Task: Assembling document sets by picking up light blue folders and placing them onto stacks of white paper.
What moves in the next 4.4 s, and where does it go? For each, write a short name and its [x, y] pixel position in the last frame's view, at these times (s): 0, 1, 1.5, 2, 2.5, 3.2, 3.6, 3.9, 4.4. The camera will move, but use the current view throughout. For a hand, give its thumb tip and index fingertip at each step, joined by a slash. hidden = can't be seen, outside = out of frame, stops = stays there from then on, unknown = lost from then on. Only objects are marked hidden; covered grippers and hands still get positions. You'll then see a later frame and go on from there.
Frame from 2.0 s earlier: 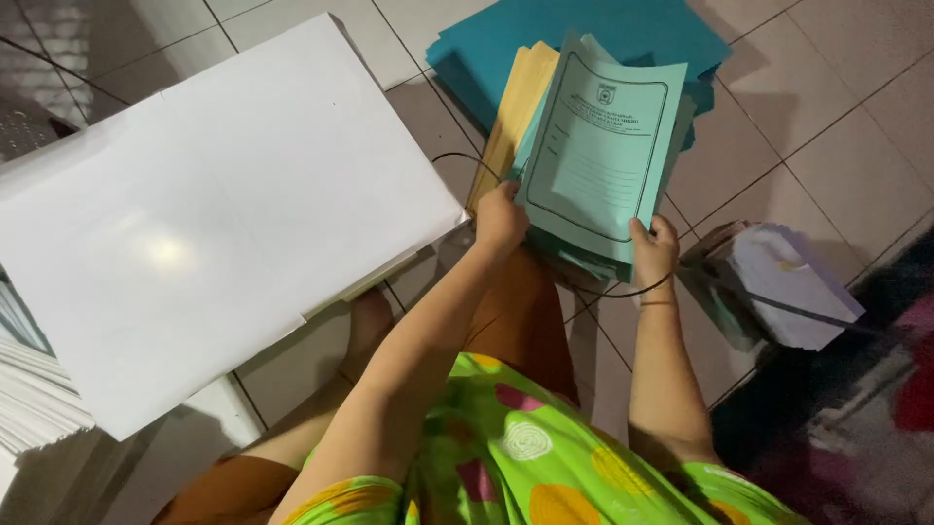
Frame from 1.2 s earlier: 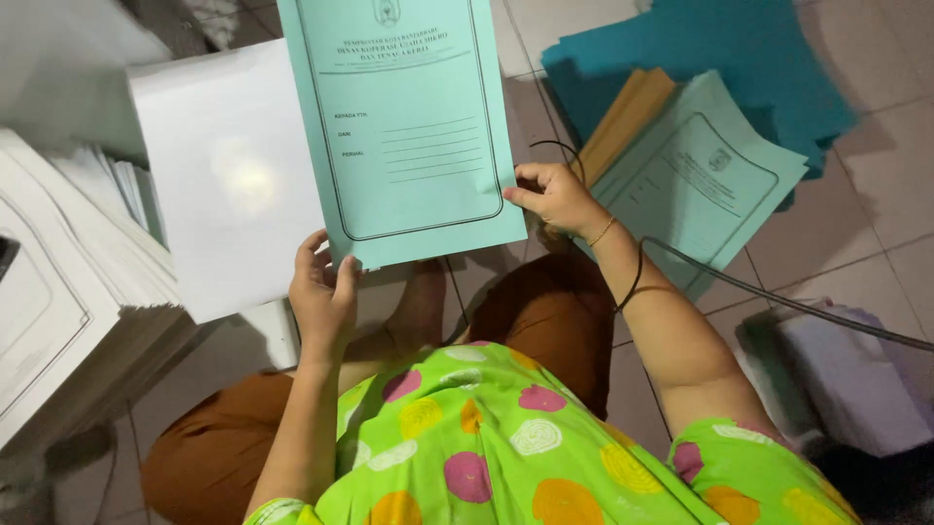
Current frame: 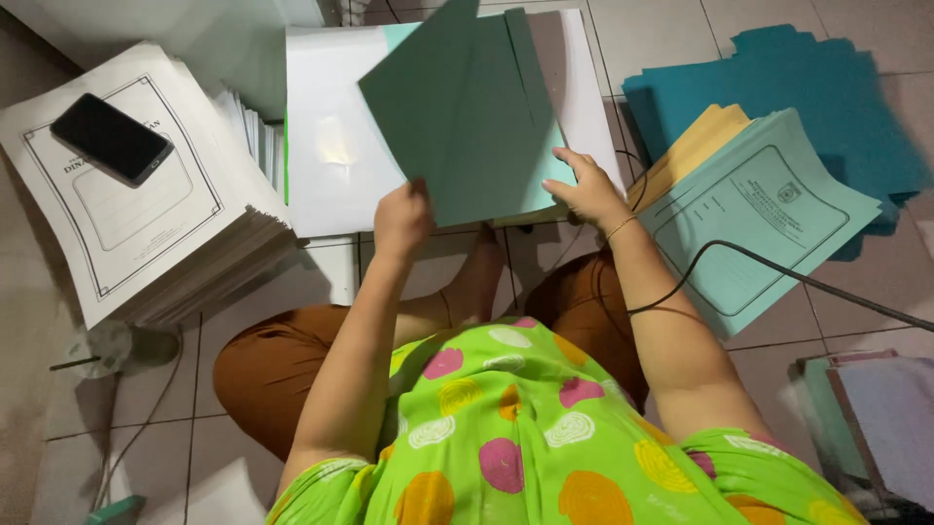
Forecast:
light blue printed folder: [474, 124] [409, 120] [429, 103] [429, 109] [432, 115] [443, 147] [440, 164] stops
left hand: [424, 190]/[428, 209] [346, 198]/[325, 249] [343, 211]/[341, 227] [350, 224]/[340, 246] [329, 219]/[315, 243] [341, 251]/[332, 263] [332, 274]/[324, 289] [354, 274]/[378, 300] [439, 215]/[396, 183]
right hand: [542, 185]/[555, 153] [593, 177]/[624, 148] [596, 166]/[632, 152] [612, 141]/[625, 160] [611, 168]/[622, 174] [632, 195]/[640, 184] [630, 219]/[637, 207] [670, 222]/[673, 210] unknown

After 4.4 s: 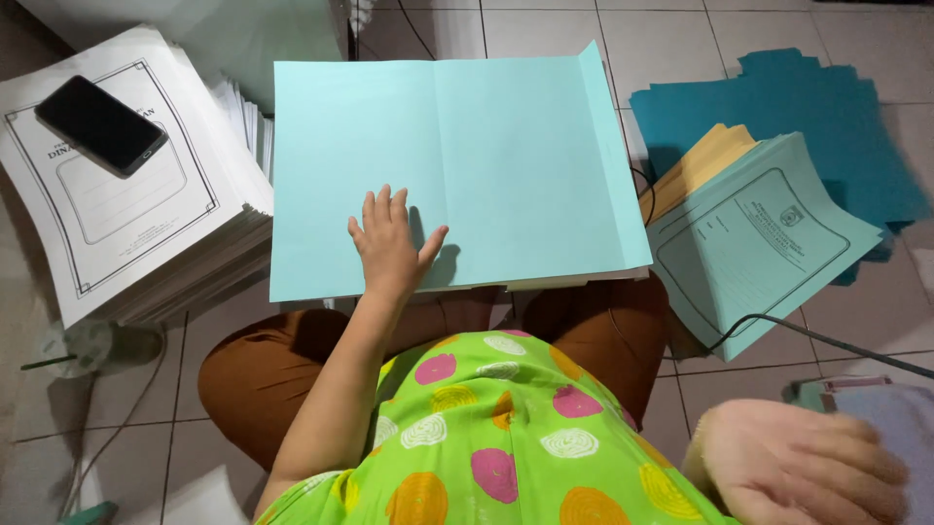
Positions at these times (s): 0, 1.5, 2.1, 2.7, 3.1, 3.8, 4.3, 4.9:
left hand: [444, 229]/[401, 195] [438, 206]/[388, 170] [435, 202]/[380, 166] [434, 198]/[378, 166] [433, 198]/[379, 167] [434, 202]/[381, 171] stops

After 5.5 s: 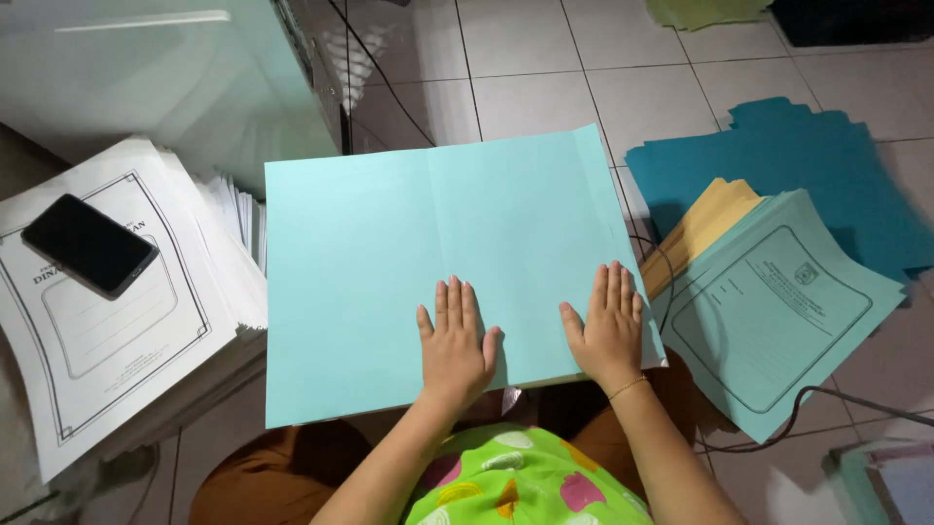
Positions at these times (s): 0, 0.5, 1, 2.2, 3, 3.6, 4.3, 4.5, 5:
black smartphone: [89, 245] [89, 245] [89, 245] [89, 245] [89, 245] [89, 245] [53, 226] outside outside
left hand: [493, 321]/[462, 281] [474, 224]/[445, 190] [472, 305]/[475, 245] [459, 226]/[427, 196] [460, 196]/[427, 164] [231, 227]/[187, 216] [95, 220]/[87, 264] outside/[9, 213] outside

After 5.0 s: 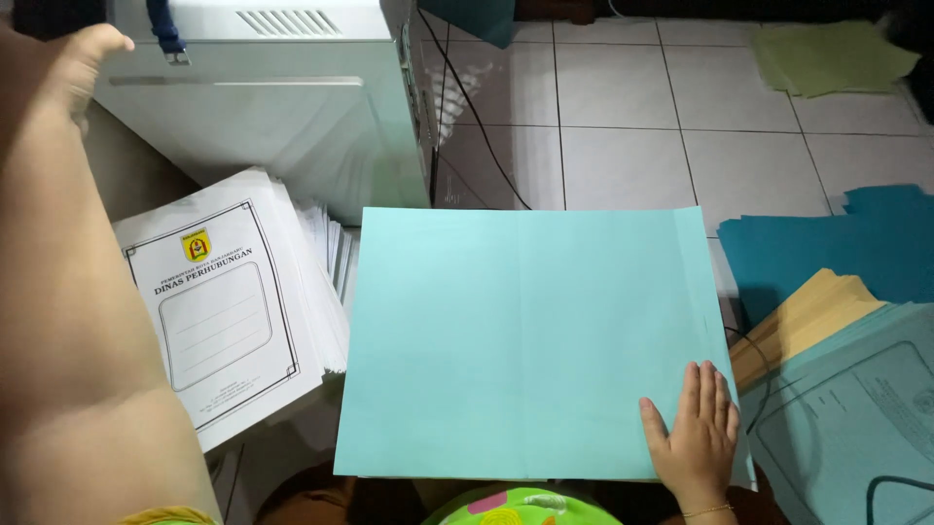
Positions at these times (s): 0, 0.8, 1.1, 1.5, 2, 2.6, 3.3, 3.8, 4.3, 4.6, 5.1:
black smartphone: [51, 17] [82, 6] hidden hidden hidden hidden hidden hidden hidden hidden hidden
left hand: [122, 38]/outside [157, 6]/[102, 35] [487, 363]/[446, 300] [543, 418]/[497, 350] [538, 409]/[491, 345] [543, 413]/[494, 347] [539, 266]/[510, 224] [556, 445]/[573, 387] [554, 304]/[525, 263] [552, 429]/[549, 369] [547, 304]/[522, 263]
right hand: [646, 404]/[693, 366] [645, 403]/[692, 364] [639, 400]/[687, 362] [628, 354]/[677, 326] [632, 330]/[676, 301] [630, 238]/[666, 215] [633, 391]/[672, 349] stops

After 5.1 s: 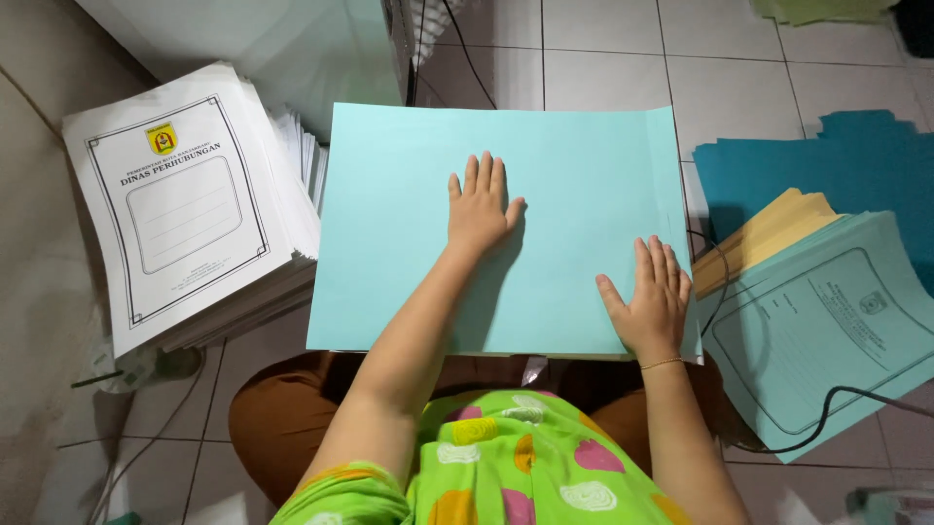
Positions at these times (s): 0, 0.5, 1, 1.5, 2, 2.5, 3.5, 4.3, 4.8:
left hand: [519, 202]/[497, 164] [510, 312]/[479, 258] [508, 310]/[474, 257] [509, 310]/[477, 256] [508, 310]/[475, 253] [512, 312]/[477, 255] [454, 329]/[491, 284] [528, 301]/[495, 248] [526, 302]/[491, 246]
right hand: [598, 279]/[640, 243] [591, 178]/[645, 159] [602, 277]/[657, 255] [578, 140]/[620, 119] [597, 272]/[657, 248] [590, 171]/[630, 148] [630, 261]/[682, 240] [614, 241]/[663, 221] [605, 277]/[654, 249]

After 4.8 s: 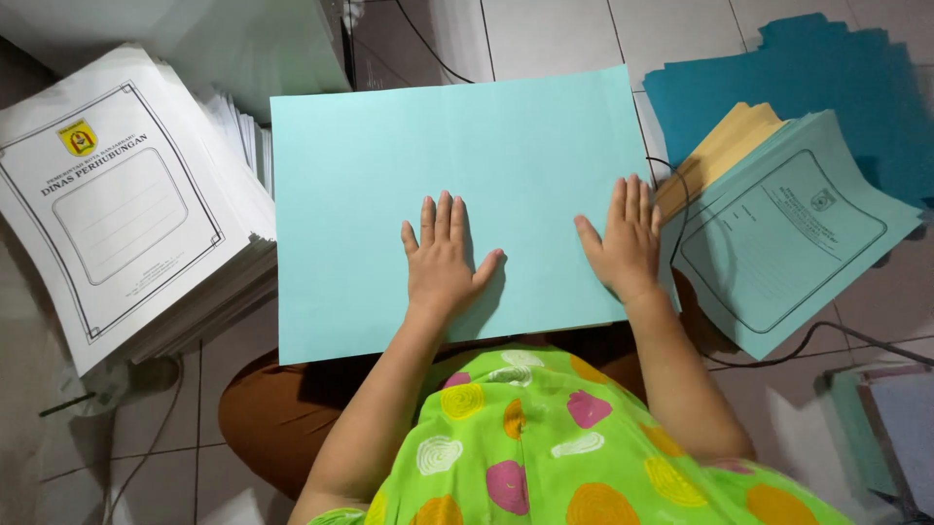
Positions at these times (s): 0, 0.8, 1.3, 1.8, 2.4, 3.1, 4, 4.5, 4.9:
light blue printed folder: [791, 229] [791, 229] [791, 229] [791, 229] [791, 229] [791, 229] [776, 238] [812, 226] [712, 126]
left hand: [502, 251]/[459, 202] [501, 250]/[458, 202] [487, 130]/[456, 94] [499, 307]/[528, 269] [527, 304]/[534, 247] [509, 171]/[473, 134] [651, 280]/[670, 265] [719, 235]/[722, 223] [575, 205]/[583, 176]
right hand: [576, 214]/[619, 179] [573, 192]/[613, 158] [579, 247]/[621, 203] [579, 246]/[622, 202] [579, 247]/[621, 204] [585, 251]/[616, 212] [748, 314]/[800, 331] [781, 315]/[795, 308] [744, 243]/[757, 216]

